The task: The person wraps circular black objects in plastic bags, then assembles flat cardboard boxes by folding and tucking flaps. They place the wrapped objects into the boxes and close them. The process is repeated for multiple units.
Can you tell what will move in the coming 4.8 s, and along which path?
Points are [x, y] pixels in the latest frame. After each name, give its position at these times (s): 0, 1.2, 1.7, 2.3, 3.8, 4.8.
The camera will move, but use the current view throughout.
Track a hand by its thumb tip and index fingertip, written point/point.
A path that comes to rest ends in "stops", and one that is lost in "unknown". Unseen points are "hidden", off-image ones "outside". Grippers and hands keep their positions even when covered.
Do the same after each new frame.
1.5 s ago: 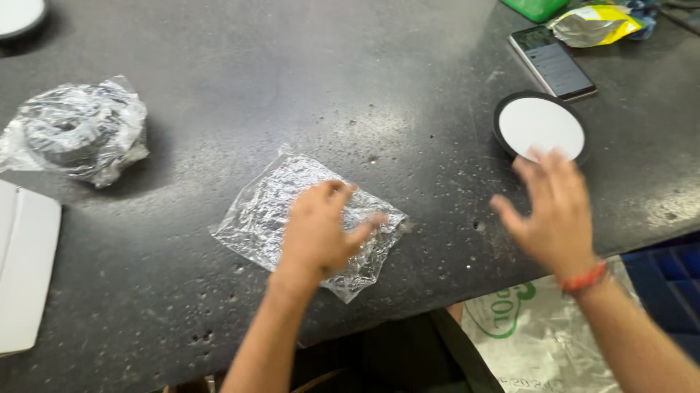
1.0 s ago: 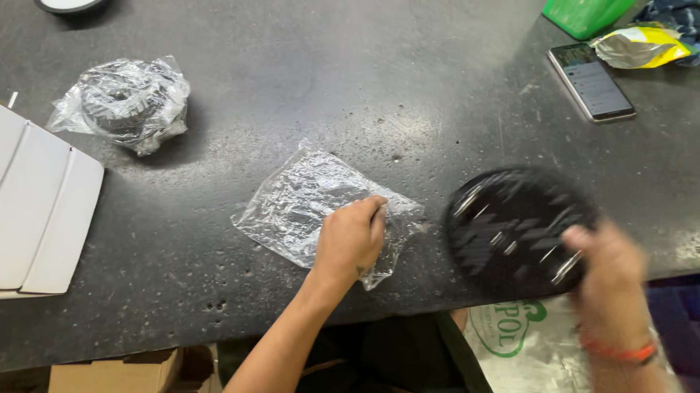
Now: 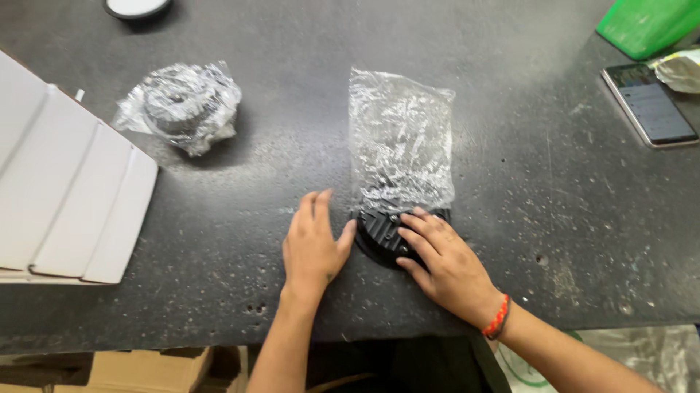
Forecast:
round black light with white face: [400, 229] [336, 181] [352, 224] [388, 242] [372, 227] [203, 193]
clear plastic bag: [401, 142] [343, 190] [360, 247] [392, 229] [368, 228] [210, 193]
left hand: [352, 224]/[333, 198] [324, 256]/[322, 251] [292, 313]/[287, 284] [401, 280]/[381, 229] [362, 264]/[385, 218] [201, 230]/[159, 217]
right hand: [402, 262]/[403, 231] [353, 225]/[334, 189] [440, 296]/[432, 254] [404, 249]/[397, 243] [381, 234]/[384, 210] [390, 201]/[393, 180]

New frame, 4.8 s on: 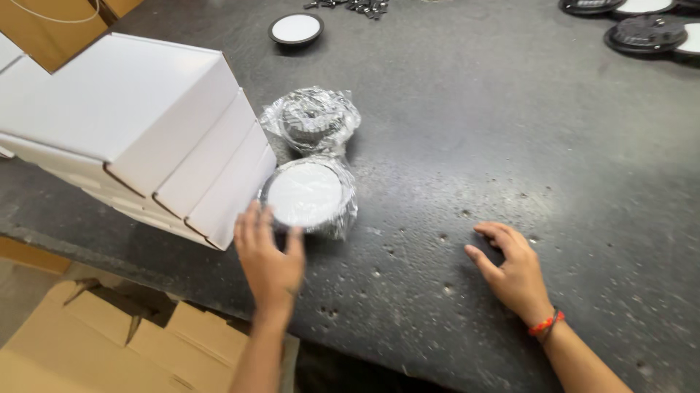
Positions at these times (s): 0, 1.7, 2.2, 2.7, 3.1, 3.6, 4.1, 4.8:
round black light with white face: [296, 29] [393, 83] [573, 250] stops
right hand: [469, 249]/[477, 229] [438, 92]/[438, 97] outside/[680, 353] outside outside outside outside outside

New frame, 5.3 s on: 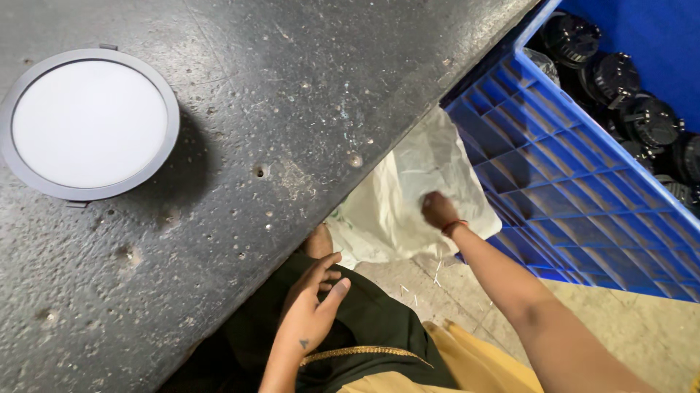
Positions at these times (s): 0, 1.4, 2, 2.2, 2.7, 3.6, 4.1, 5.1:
round black light with white face: [90, 124] [90, 124] [90, 124] [90, 124] [90, 124] [251, 230] [151, 269] outside
clear plastic bag: [421, 175] [19, 308] [95, 256] [123, 276] [96, 274] [84, 262] [91, 238] outside
left hand: [344, 284]/[336, 258] [32, 390]/outside [81, 357]/[42, 340] [61, 254]/outside [214, 250]/[153, 217] [155, 209]/[163, 184] [167, 309]/[98, 298] [25, 222]/[5, 225]
right hand: [423, 197]/[425, 188] [135, 390]/outside [25, 293]/outside [111, 286]/[38, 259] [142, 196]/[127, 159] [317, 178]/[299, 174] [270, 267]/[254, 245] [34, 178]/[14, 151]

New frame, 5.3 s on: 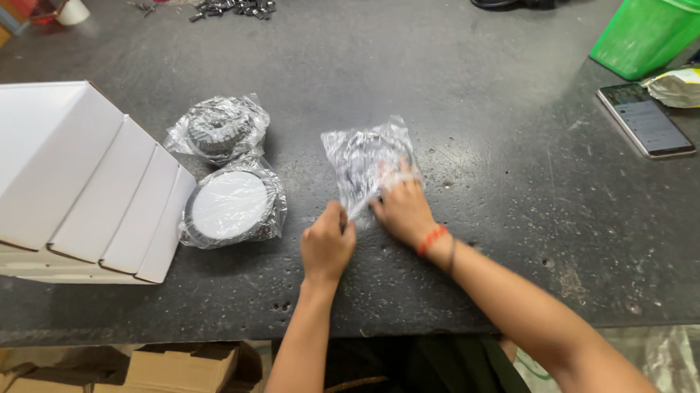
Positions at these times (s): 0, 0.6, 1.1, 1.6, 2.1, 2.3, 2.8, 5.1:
round black light with white face: [374, 164] [378, 222] [382, 252] [416, 274] [408, 264] [409, 267] [287, 200] [223, 207]
clear plastic bag: [370, 166] [380, 235] [380, 258] [420, 267] [407, 262] [404, 265] [290, 203] [228, 205]
left hand: [349, 221]/[342, 218] [345, 310]/[356, 287] [395, 268]/[421, 241] [420, 298]/[413, 256] [402, 297]/[412, 269] [396, 263]/[398, 252] [286, 237]/[293, 207] unknown
right hand: [370, 204]/[380, 171] [436, 339]/[431, 305] [418, 279]/[409, 270] [458, 267]/[444, 265] [411, 258]/[416, 240] [426, 279]/[414, 265] [457, 246]/[460, 234] [447, 266]/[447, 256]

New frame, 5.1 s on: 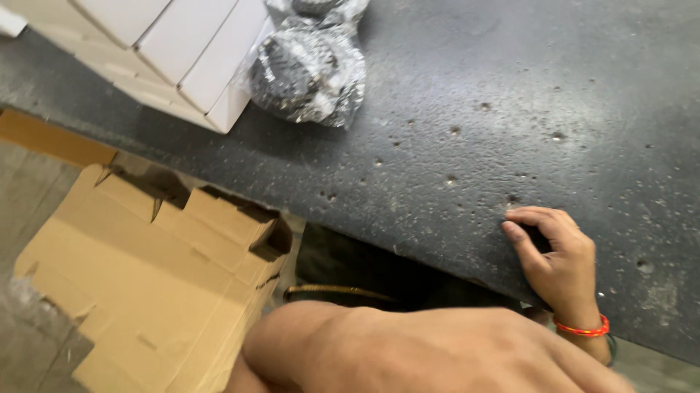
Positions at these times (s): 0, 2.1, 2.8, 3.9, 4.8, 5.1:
stack of flat cardboard blanks: [148, 289] hidden [504, 156] [535, 153] stops
foldable cardboard box: hidden hidden [491, 157] [511, 148] [512, 147] [502, 156]
right hand: [510, 225]/[515, 215] [494, 231]/[497, 220] [649, 247]/[692, 241] [678, 248]/[665, 237] [479, 252]/[490, 213] [480, 223]/[475, 214]

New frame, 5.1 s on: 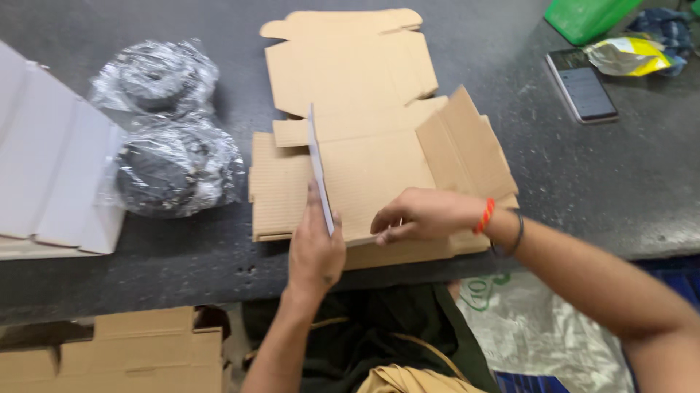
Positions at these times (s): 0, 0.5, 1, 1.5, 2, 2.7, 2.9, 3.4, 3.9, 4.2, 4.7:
round black light with white face: [172, 170] [172, 170] [172, 170] [172, 170] [172, 170] [172, 170] [172, 170] [172, 170] [172, 170] [182, 167] [220, 199]
clear plastic bag: [177, 167] [177, 167] [177, 167] [177, 167] [177, 167] [177, 167] [177, 167] [177, 167] [177, 167] [184, 164] [225, 198]
foldable cardboard box: [374, 175] [372, 181] [377, 171] [391, 174] [382, 176] [366, 184] [368, 186] [362, 176] [377, 173] [375, 164] [372, 168]
left hand: [334, 210]/[311, 178] [307, 229]/[295, 207] [313, 206]/[307, 174] [345, 199]/[332, 168] [335, 170]/[322, 145] [446, 244]/[410, 240] [449, 246]/[412, 237] [457, 214]/[426, 176] [359, 203]/[350, 178] [227, 188]/[207, 159] [229, 178]/[148, 166]
right hand: [380, 232]/[375, 225] [287, 119]/[304, 124] [318, 159]/[327, 157] [374, 170]/[367, 168] [445, 150]/[465, 142] [432, 167]/[445, 140] [462, 141]/[466, 125] [396, 134]/[409, 111] [415, 157]/[435, 139] [425, 155]/[426, 159] [426, 158]/[427, 161]

